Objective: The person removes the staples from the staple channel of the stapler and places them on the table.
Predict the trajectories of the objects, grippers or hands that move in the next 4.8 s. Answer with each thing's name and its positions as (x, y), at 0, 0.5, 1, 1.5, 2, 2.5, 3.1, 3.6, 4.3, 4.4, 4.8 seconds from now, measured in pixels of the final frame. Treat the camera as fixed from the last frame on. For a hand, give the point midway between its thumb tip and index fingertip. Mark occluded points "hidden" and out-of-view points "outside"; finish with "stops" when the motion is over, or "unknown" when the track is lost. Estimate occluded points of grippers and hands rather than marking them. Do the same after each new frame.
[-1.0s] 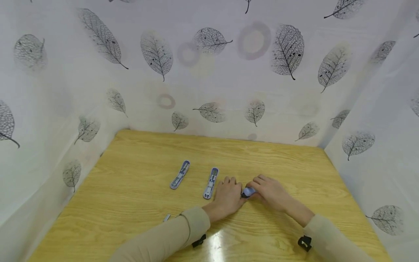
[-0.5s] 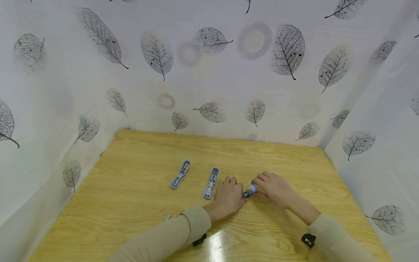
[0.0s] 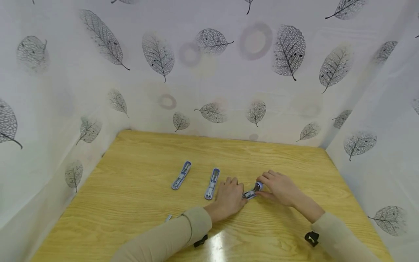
strip of silver staples: hidden hidden hidden hidden hidden hidden hidden hidden (252, 189) (254, 190) (260, 199)
right hand: (258, 189) (262, 186) (258, 181) (255, 178) (257, 178) (256, 182) (249, 192) (247, 194) (254, 191) (256, 191) (261, 199)

